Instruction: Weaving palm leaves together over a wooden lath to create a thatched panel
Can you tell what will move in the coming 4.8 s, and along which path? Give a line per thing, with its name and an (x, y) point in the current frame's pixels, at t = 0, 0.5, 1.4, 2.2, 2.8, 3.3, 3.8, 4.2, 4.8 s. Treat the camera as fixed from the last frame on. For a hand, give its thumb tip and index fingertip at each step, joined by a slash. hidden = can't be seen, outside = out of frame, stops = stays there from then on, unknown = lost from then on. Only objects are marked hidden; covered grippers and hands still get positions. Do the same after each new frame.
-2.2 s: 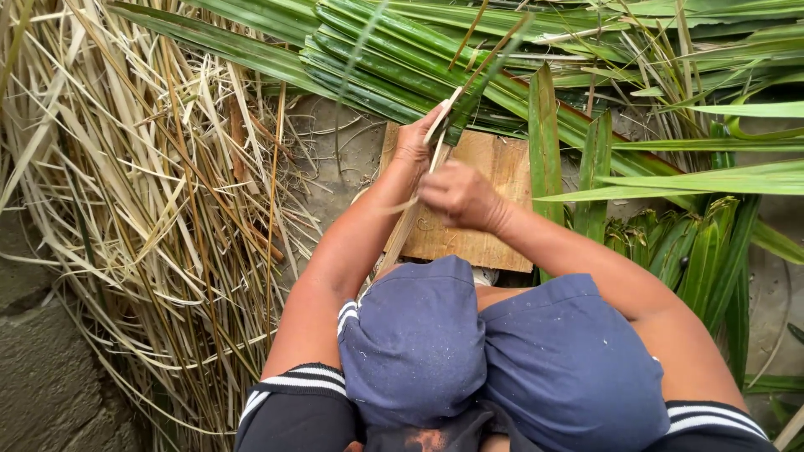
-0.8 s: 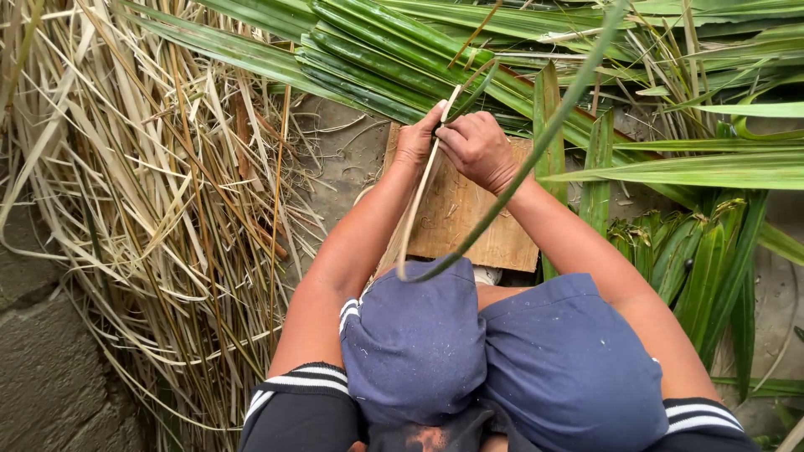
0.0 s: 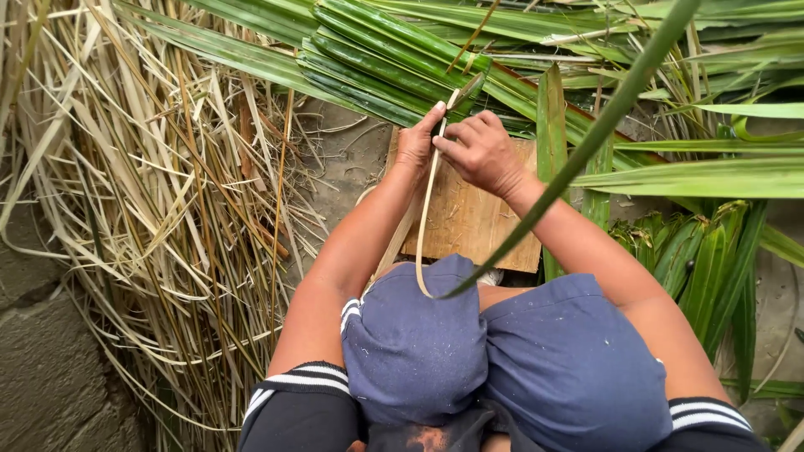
thatched palm panel on wooden lath: (402, 65) (405, 65) (403, 61) (405, 64) (404, 66) (403, 45) (424, 38) (437, 52) (427, 52)
long thin binding strip: (427, 201) (432, 156) (425, 181) (436, 165) (448, 155) (424, 150) stops
broad green palm leaf: hidden hidden hidden hidden hidden (731, 341) (731, 341) (738, 373) (747, 259)
left hand: (440, 107)/(437, 119) (447, 105)/(438, 123) (447, 108)/(439, 122) (451, 104)/(441, 117) (440, 113)/(433, 131) (446, 152)/(444, 138) (433, 196)/(425, 170) (429, 217)/(432, 203) (420, 225)/(426, 206)
right hand: (434, 151)/(438, 140) (410, 214)/(412, 212) (415, 211)/(405, 192) (400, 213)/(421, 217) (429, 235)/(426, 198) (506, 266)/(510, 255) (586, 284)/(586, 278) (708, 303)/(720, 282) (724, 289)/(729, 279)

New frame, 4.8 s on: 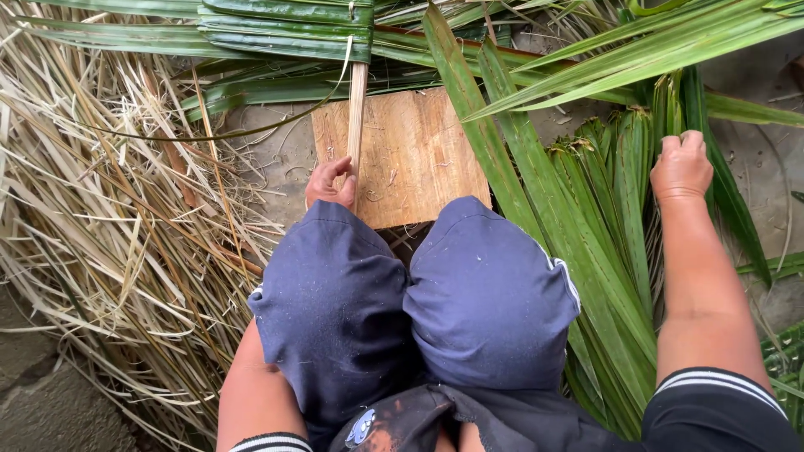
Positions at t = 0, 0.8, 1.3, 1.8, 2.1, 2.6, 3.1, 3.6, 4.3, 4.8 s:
thatched palm panel on wooden lath: (295, 19) (294, 15) (298, 13) (291, 2) (296, 12) (296, 36) stops
broad green palm leaf: (672, 119) (641, 188) (677, 251) (692, 256) (692, 245) (560, 213) (428, 177) (435, 175) (432, 195) (416, 203)
slender green palm leaf: hidden hidden hidden (652, 108) (641, 114) (579, 168) (437, 125) (434, 130) (435, 133) (423, 145)
left hand: (352, 181)/(349, 161) (348, 179)/(344, 160) (347, 170)/(345, 150) (356, 170)/(350, 148) (360, 171)/(357, 148) (399, 171)/(396, 141) (383, 139)/(375, 133) (379, 143)/(374, 139) (362, 158)/(364, 155) (344, 162)/(346, 161)
right hand: (668, 158)/(668, 146) (703, 137)/(719, 127) (632, 176)/(635, 165) (618, 145)/(636, 142) (614, 137)/(629, 131) (529, 141)/(520, 129) (416, 144)/(423, 133) (436, 142)/(441, 122) (442, 161)/(453, 138) (435, 162)/(451, 146)

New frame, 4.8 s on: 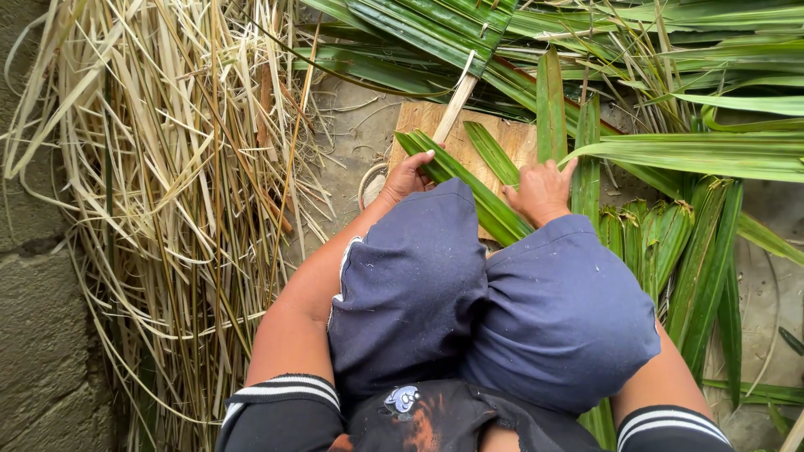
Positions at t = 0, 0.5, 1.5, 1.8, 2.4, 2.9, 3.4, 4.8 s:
broad green palm leaf: (492, 213) (499, 204) (499, 205) (496, 202) (534, 200) (506, 123) (490, 108) (484, 106)
slender green palm leaf: (502, 166) (556, 177) (505, 178) (483, 154) (518, 167) (489, 93) (478, 80) (471, 77)
left hand: (436, 149)/(435, 149) (449, 141)/(445, 132) (454, 134)/(447, 131) (453, 132)/(443, 130) (397, 116)/(391, 119) (378, 41)/(374, 47) (371, 34)/(362, 44) (395, 47)/(386, 62)
right hand: (507, 185)/(527, 177) (560, 182)/(562, 165) (541, 163)/(531, 153) (490, 168)/(492, 162) (534, 170)/(535, 162) (506, 99)/(506, 86) (494, 82)/(493, 73) (484, 78)/(484, 68)

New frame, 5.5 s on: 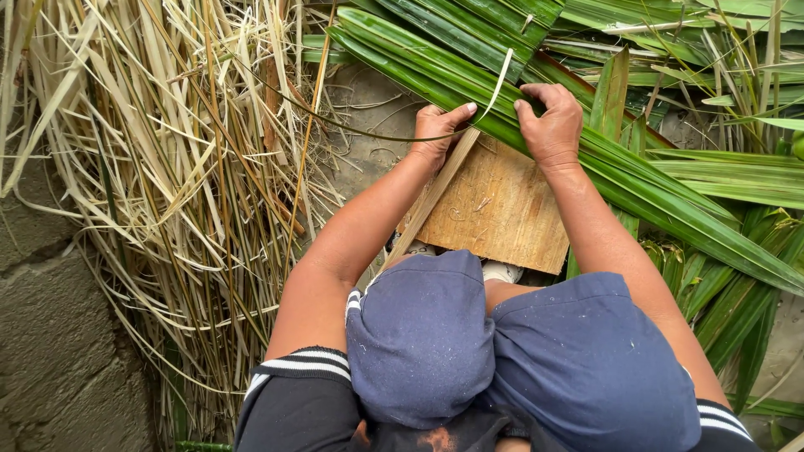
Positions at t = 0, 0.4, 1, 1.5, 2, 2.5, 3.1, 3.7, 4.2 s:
thatched palm panel on wooden lath: (484, 18) (484, 18) (484, 18) (484, 18) (484, 21) (487, 2) outside outside (487, 8)
broad green palm leaf: (509, 128) (503, 124) (503, 127) (504, 130) (499, 125) (505, 113) (457, 96) (424, 96) (419, 96)
slender green palm leaf: (505, 100) (503, 98) (504, 101) (504, 104) (503, 101) (508, 89) (465, 72) (435, 66) (431, 69)
left hand: (470, 109)/(466, 112) (471, 109)/(466, 111) (466, 95)/(457, 107) (472, 101)/(466, 106) (481, 100)/(469, 107) (485, 93)/(469, 96) (492, 101)/(475, 104) (413, 58)/(392, 57) (378, 44)/(374, 49)
right hand: (523, 105)/(523, 92) (522, 105)/(522, 94) (523, 107)/(525, 95) (522, 109)/(524, 95) (523, 114)/(521, 110) (511, 121)/(527, 95) (505, 94)/(511, 90) (514, 106)/(518, 93) (513, 108)/(513, 97)

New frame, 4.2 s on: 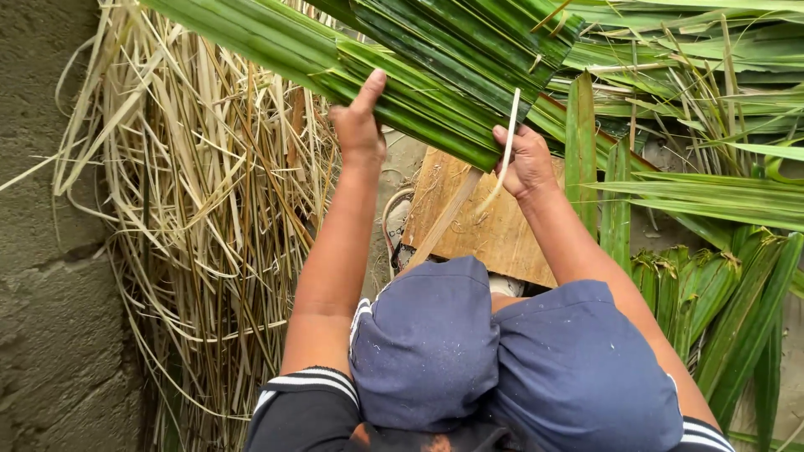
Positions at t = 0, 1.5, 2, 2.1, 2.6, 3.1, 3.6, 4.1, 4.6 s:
thatched palm panel on wooden lath: (475, 48) (484, 31) (487, 32) (487, 30) (486, 28) (493, 23) (491, 18) (490, 28) (484, 32)
broad green palm leaf: (415, 121) (405, 123) (421, 102) (420, 109) (422, 102) (431, 96) (443, 86) (439, 83) (424, 74)
slender green palm leaf: (425, 97) (414, 99) (429, 82) (428, 87) (430, 82) (439, 75) (452, 66) (447, 66) (428, 54)
left hand: (377, 75)/(375, 80) (372, 100)/(376, 112) (389, 68)/(386, 90) (388, 78)/(389, 97) (387, 75)/(397, 92) (391, 67)/(401, 81) (401, 46)/(407, 57) (402, 46)/(414, 55) (453, 55)/(441, 90)
right hand: (500, 131)/(500, 122) (471, 161)/(474, 146) (475, 159)/(474, 144) (476, 158)/(474, 144) (499, 137)/(487, 136) (495, 144)/(491, 136) (493, 149)/(490, 144) stops

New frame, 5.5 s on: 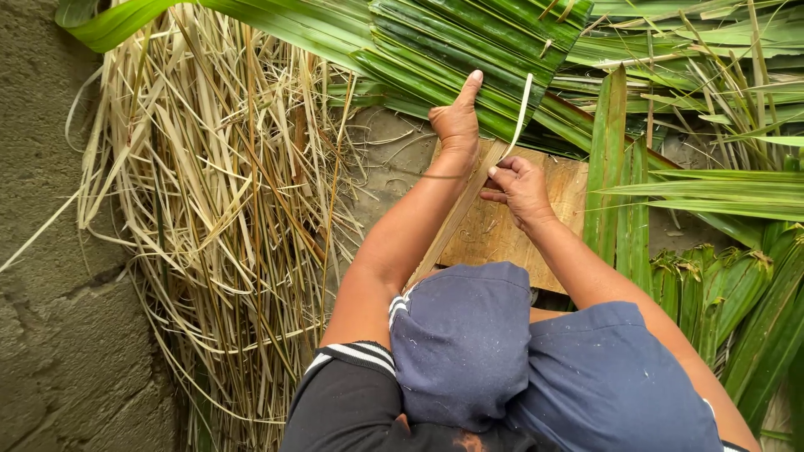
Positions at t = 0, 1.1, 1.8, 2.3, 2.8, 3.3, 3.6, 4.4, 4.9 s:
thatched palm panel on wooden lath: (477, 53) (487, 49) (480, 47) (479, 51) (475, 53) (472, 53) (470, 48) (457, 42) (456, 40)
long thin binding strip: (507, 153) (500, 156) (497, 151) (493, 126) (473, 144) (474, 136) (466, 137) (451, 131) (445, 128)
broad green palm leaf: (421, 90) (432, 80) (427, 78) (425, 82) (422, 81) (419, 80) (416, 79) (403, 81) (403, 74)
slender green palm leaf: (427, 72) (441, 61) (436, 60) (432, 63) (430, 62) (427, 62) (424, 60) (411, 60) (410, 55)
left hand: (473, 76)/(459, 113) (497, 75)/(484, 111) (491, 80)/(482, 112) (488, 77)/(479, 108) (486, 77)/(471, 115) (484, 77)/(471, 115) (482, 75)/(474, 110) (464, 70)/(462, 77) (462, 64)/(462, 72)
right hand: (494, 171)/(495, 168) (590, 53)/(588, 42) (578, 8)/(570, 11) (542, 85)/(539, 81) (527, 88)/(525, 83) (528, 85)/(528, 87) (525, 85)/(524, 85) (511, 104)/(508, 86) (533, 127)/(531, 111)

